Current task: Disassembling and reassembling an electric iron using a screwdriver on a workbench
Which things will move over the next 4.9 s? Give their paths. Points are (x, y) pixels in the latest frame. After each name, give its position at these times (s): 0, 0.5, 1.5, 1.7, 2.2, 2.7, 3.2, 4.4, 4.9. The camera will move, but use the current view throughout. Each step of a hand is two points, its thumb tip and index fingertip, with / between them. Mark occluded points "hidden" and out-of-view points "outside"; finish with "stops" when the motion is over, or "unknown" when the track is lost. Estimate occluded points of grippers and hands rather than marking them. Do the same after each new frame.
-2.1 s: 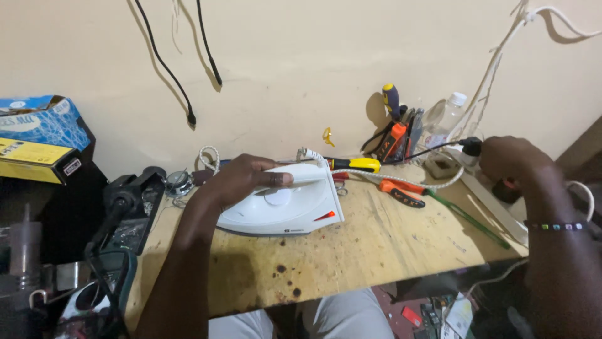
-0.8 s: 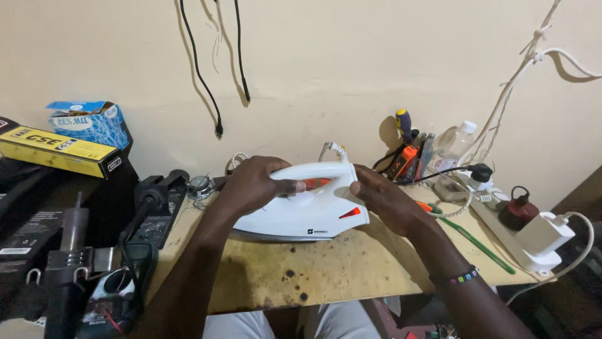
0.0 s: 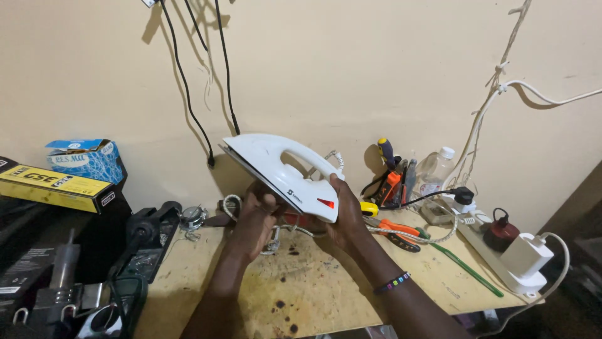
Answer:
white electric iron: (284, 177) (274, 188) (283, 189) (281, 197) (279, 201) (280, 202) (275, 193) (275, 192) (268, 182)
left hand: (273, 190)/(269, 174) (283, 200)/(261, 179) (278, 205)/(255, 177) (249, 192)/(239, 169) (218, 198)/(223, 167) (218, 203)/(220, 174) (286, 208)/(267, 178) (233, 165)/(251, 161) (293, 210)/(272, 185)
right hand: (332, 174)/(314, 182) (327, 188)/(314, 191) (327, 188)/(315, 193) (330, 190)/(317, 193) (327, 191)/(314, 193) (326, 192)/(312, 192) (325, 185)/(312, 190) (331, 187)/(325, 187) (335, 173)/(333, 166)

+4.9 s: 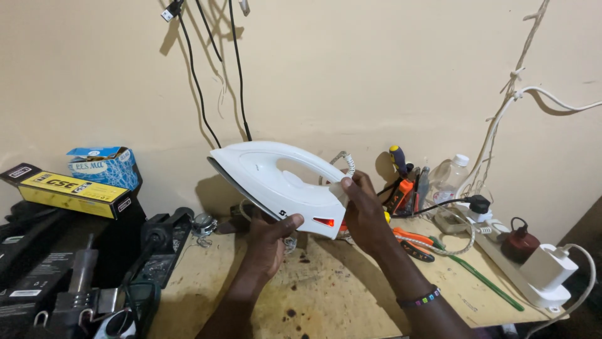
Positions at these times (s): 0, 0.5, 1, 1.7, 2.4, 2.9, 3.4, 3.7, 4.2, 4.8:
white electric iron: (280, 187) (256, 182) (262, 184) (266, 185) stops
left hand: (305, 215)/(284, 190) (299, 205)/(272, 179) (298, 211)/(276, 180) (303, 204)/(283, 184) (303, 211)/(275, 183) (300, 208)/(272, 186) (298, 208)/(274, 188) (301, 206)/(270, 184) stops
right hand: (347, 178)/(345, 171) (323, 173)/(324, 167) (278, 178)/(288, 166) (284, 187)/(281, 175) (285, 184)/(283, 174) (285, 183)/(283, 175) (278, 172)/(281, 171) (283, 183)/(285, 173) (282, 183)/(289, 176) (280, 185)/(284, 175)

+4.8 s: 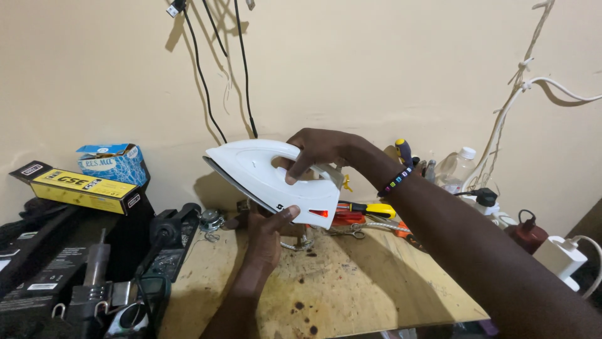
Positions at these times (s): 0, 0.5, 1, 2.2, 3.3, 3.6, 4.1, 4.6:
white electric iron: (271, 182) (270, 182) (272, 182) (275, 181) (294, 164) (290, 165) (282, 168) (287, 169)
left hand: (302, 202)/(274, 179) (301, 206)/(275, 183) (305, 207)/(281, 186) (303, 203)/(279, 184) (274, 205)/(277, 203) (311, 217)/(308, 198) (305, 215)/(291, 190) (306, 227)/(297, 201)
right hand: (285, 182)/(288, 172) (284, 184)/(284, 171) (285, 182)/(287, 172) (287, 180)/(294, 174) (301, 150)/(308, 154) (296, 153)/(302, 158) (294, 150)/(296, 165) (300, 161)/(299, 163)

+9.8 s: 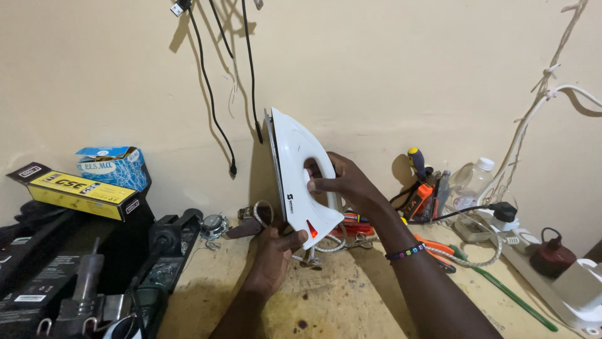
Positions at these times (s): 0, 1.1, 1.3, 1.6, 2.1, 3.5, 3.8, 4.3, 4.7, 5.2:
white electric iron: (299, 179) (299, 180) (299, 179) (299, 180) (298, 179) (298, 179) (300, 180) (301, 180) (303, 181) (334, 192)
left hand: (307, 237)/(302, 209) (307, 235)/(303, 210) (307, 235)/(302, 210) (307, 237)/(302, 209) (307, 238)/(302, 209) (309, 236)/(308, 213) (309, 235)/(304, 207) (311, 234)/(308, 212) (319, 240)/(312, 217) (320, 270)/(315, 248)
right hand: (310, 187)/(308, 168) (309, 183)/(309, 171) (310, 176)/(309, 174) (308, 182)/(314, 174) (308, 185)/(312, 172) (308, 184)/(312, 172) (309, 178)/(308, 173) (310, 180)/(311, 173) (311, 181)/(314, 172) (345, 174)/(340, 170)

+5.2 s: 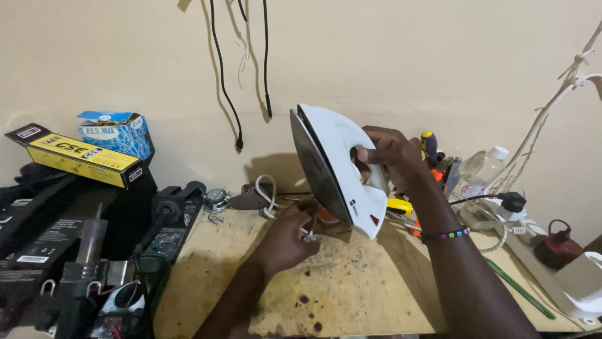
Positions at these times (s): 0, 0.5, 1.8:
white electric iron: (342, 171) (336, 241) (321, 235)
short white braided cord piece: (266, 194) (264, 180) (265, 181)
left hand: (322, 249)/(317, 227) (295, 198)/(296, 194) (297, 189)/(293, 202)
right hand: (354, 154)/(348, 149) (338, 227)/(318, 206) (332, 157)/(335, 182)

